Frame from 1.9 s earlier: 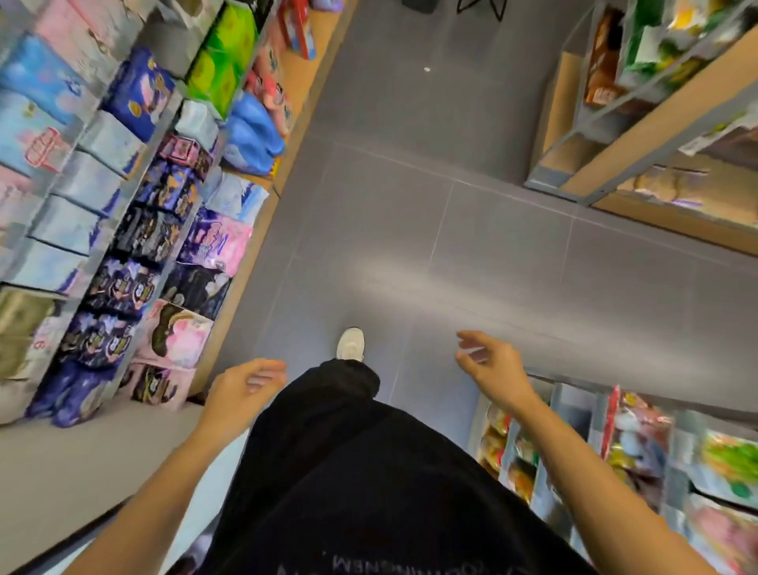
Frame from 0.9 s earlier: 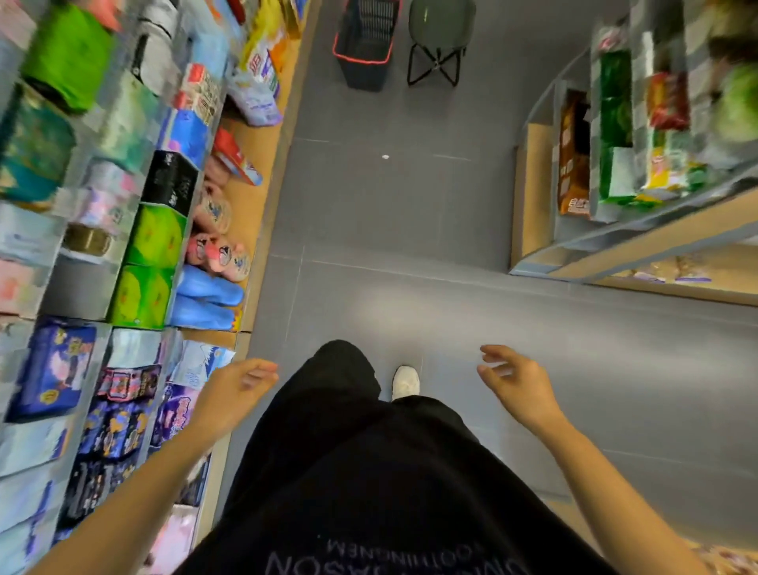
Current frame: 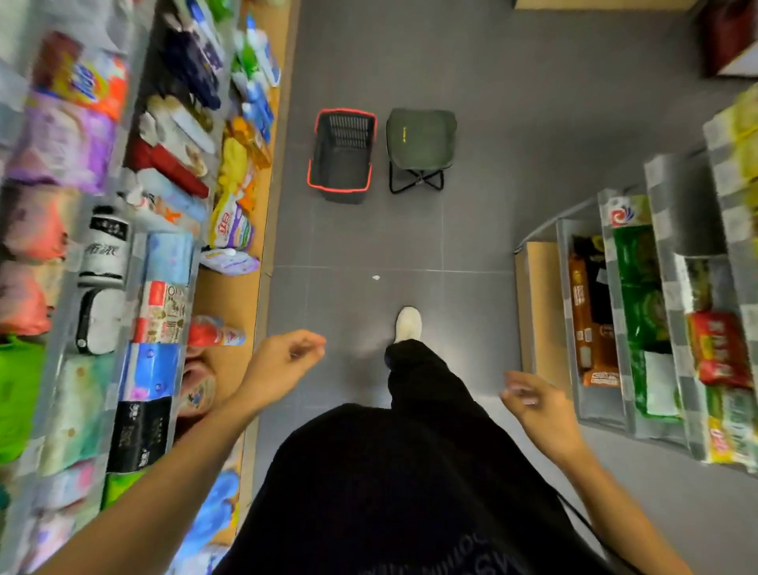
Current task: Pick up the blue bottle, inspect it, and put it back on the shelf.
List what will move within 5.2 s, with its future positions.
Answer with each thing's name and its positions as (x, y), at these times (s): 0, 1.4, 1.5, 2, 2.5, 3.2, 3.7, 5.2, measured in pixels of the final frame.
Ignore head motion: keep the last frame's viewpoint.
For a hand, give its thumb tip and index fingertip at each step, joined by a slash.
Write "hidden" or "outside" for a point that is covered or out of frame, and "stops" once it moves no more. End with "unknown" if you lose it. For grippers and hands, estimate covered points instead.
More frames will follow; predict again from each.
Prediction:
small blue bottle with white cap: (257, 122) (257, 122) (257, 122) (257, 122) (257, 122) (264, 109) (284, 92) (330, 91)
left hand: (320, 352)/(326, 344) outside outside (360, 30)/(355, 20) (305, 101)/(303, 100) (282, 111)/(263, 116) (297, 94)/(277, 98) (337, 88)/(323, 88)
right hand: (503, 394)/(504, 378) outside outside outside (264, 88)/(239, 88) (263, 98)/(253, 106) (267, 71)/(258, 70) (306, 69)/(297, 70)

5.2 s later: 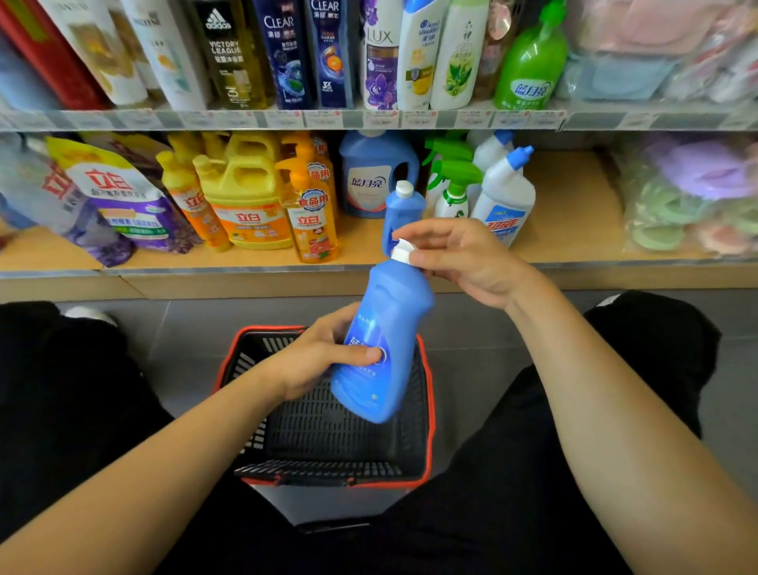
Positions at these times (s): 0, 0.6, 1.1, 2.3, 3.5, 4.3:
small blue bottle with white cap: (384, 338) (373, 335) (363, 309) (350, 270) (350, 285) (367, 279)
left hand: (382, 357)/(393, 319) (383, 359)/(372, 305) (368, 332)/(362, 289) (336, 272)/(345, 260) (339, 277)/(321, 267) (345, 307)/(348, 281)
right hand: (409, 259)/(397, 236) (398, 264)/(395, 250) (405, 243)/(401, 212) (355, 297)/(361, 247) (351, 299)/(351, 255) (373, 265)/(377, 237)

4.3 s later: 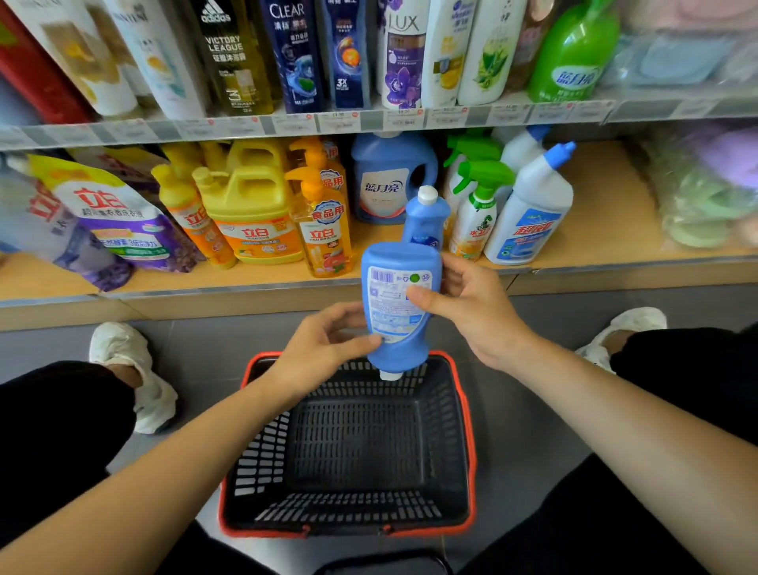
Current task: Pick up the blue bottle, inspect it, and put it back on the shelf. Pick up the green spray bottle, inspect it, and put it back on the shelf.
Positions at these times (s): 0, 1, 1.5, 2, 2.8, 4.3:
small blue bottle with white cap: (399, 306) (415, 273) (392, 278) (345, 301) (347, 319) hidden
small blue bottle with white cap: (425, 218) (425, 218) (425, 218) (424, 227) (422, 237) (388, 326)
left hand: (376, 339)/(376, 308) (354, 312)/(351, 293) (352, 296)/(351, 291) (350, 298)/(345, 273) (353, 318)/(351, 284) (382, 360)/(386, 314)
right hand: (409, 292)/(411, 259) (454, 261)/(455, 255) (427, 276)/(429, 260) (432, 226)/(432, 191) (424, 220)/(431, 211) (420, 272)/(407, 244)

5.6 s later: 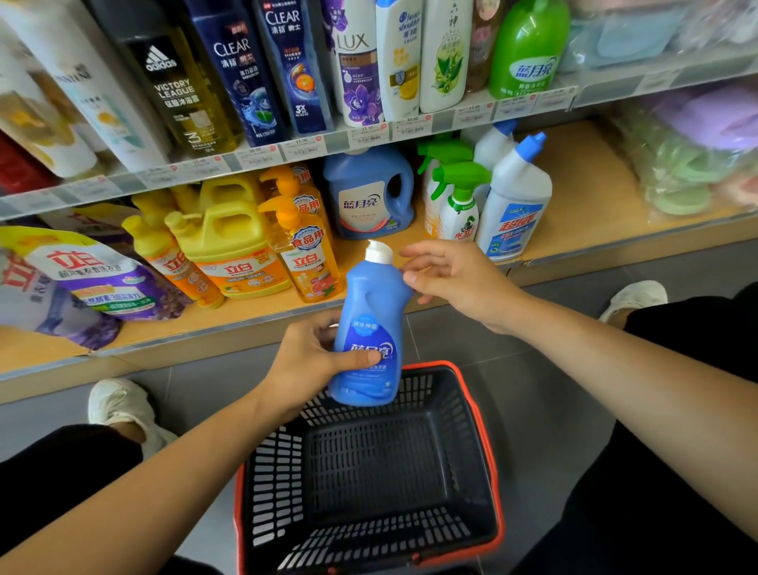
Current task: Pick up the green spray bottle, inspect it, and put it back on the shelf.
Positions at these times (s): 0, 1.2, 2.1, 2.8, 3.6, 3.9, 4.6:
small blue bottle with white cap: (371, 330) (376, 304) (388, 335) (386, 334) (405, 275) (386, 265) (372, 278)
left hand: (377, 358)/(366, 326) (355, 293)/(360, 320) (361, 332)/(366, 296) (365, 319)/(369, 279) (382, 343)/(386, 337) (326, 290)/(340, 293) (315, 267)/(322, 250)
right hand: (407, 278)/(400, 254) (389, 322)/(379, 276) (391, 327)/(375, 301) (390, 315)/(377, 274) (430, 246)/(428, 222) (440, 250)/(433, 240) (432, 250)/(434, 277)

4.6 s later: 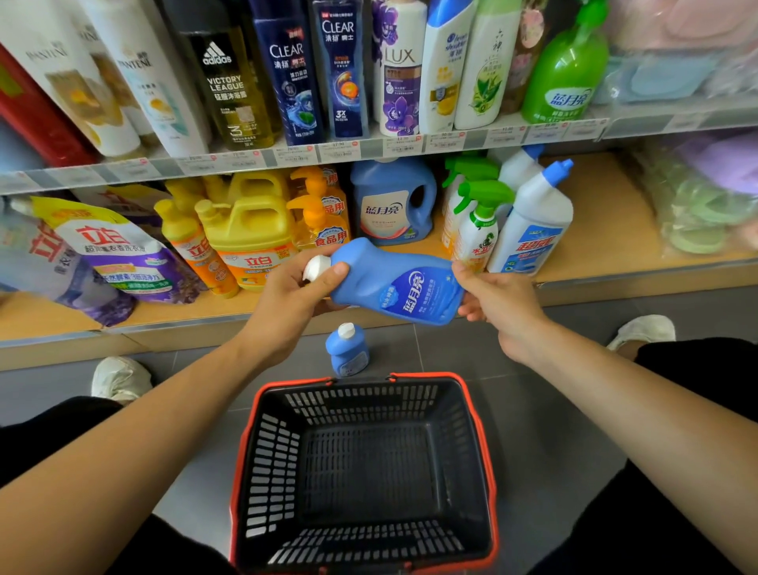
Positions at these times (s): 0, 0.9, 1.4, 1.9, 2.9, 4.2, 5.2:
small blue bottle with white cap: (394, 283) (396, 323) (407, 342) (400, 348) stops
white and orange spray bottle with green trigger: (478, 231) (478, 231) (490, 224) (474, 246) (429, 297) (425, 305) (429, 299)
left hand: (342, 266)/(348, 251) (397, 328)/(396, 302) (400, 352)/(403, 323) (420, 294)/(408, 249) (420, 325)/(417, 293) (362, 256)/(356, 235) (347, 249)/(340, 227)
right hand: (454, 262)/(453, 288) (479, 228)/(490, 177) (472, 220)/(470, 194) (459, 220)/(457, 195) (414, 249)/(409, 265) (402, 307)/(395, 273) (404, 295)/(398, 258)

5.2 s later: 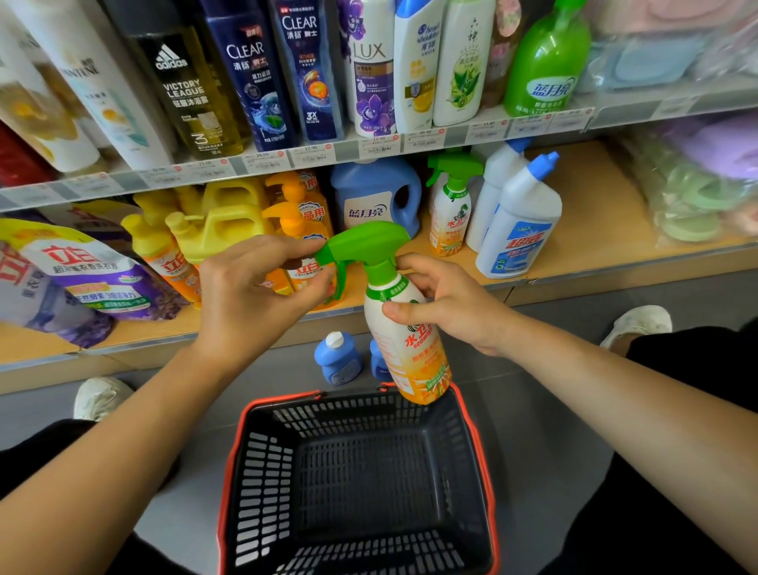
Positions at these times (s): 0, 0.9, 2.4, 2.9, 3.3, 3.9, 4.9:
white and orange spray bottle with green trigger: (403, 320) (401, 297) (392, 272) (398, 289) (404, 300) (398, 310) (422, 287)
left hand: (320, 262)/(311, 239) (408, 358)/(400, 317) (366, 296)/(370, 251) (373, 285)/(383, 263) (384, 288)/(381, 247) (386, 294)/(373, 275) (403, 389)/(397, 356)
right hand: (385, 306)/(377, 267) (398, 260)/(396, 242) (420, 271)/(415, 232) (397, 325)/(402, 249) (398, 321)/(396, 253) (394, 334)/(387, 264) (443, 239)/(454, 222)

